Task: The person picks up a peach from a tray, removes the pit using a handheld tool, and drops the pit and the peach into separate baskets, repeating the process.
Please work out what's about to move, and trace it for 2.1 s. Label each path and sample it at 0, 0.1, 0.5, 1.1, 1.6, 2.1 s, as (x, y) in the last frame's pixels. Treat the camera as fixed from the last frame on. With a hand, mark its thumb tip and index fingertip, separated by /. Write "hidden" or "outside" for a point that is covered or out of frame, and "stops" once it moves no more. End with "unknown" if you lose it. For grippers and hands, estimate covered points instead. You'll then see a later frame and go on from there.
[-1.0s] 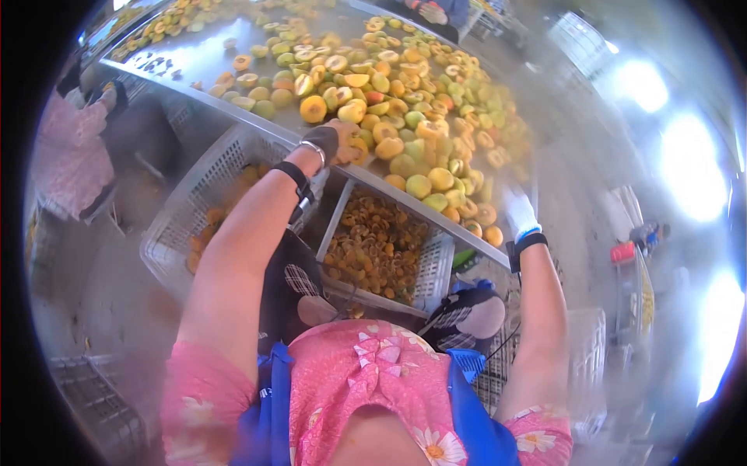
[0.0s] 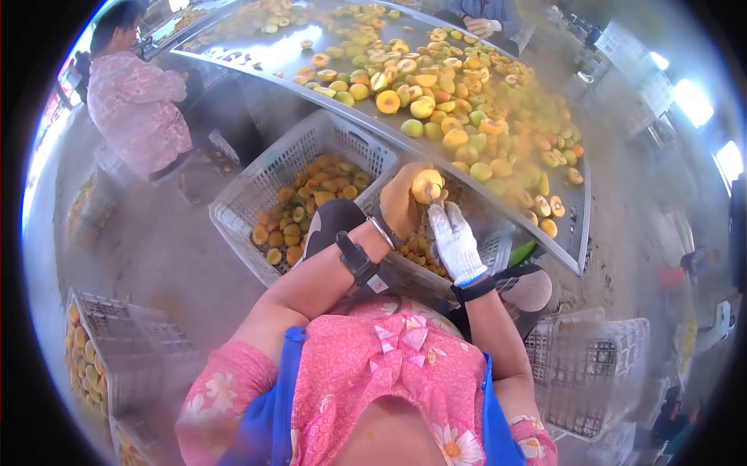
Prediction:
yellow peach half: (427, 185) (427, 189) (430, 201) (468, 206) (482, 207) (481, 213)
small metal pitting tool: (438, 200) (436, 201) (431, 209) (464, 218) (471, 218) (466, 222)
left hand: (422, 173)/(432, 170) (420, 174)/(430, 170) (427, 183)/(441, 178) (456, 182)/(472, 190) (475, 188)/(484, 193) (478, 178)/(492, 199)
right hand: (433, 210)/(433, 211) (432, 212)/(432, 213) (429, 221)/(427, 219) (463, 231)/(455, 228) (472, 232)/(461, 227) (467, 233)/(454, 232)

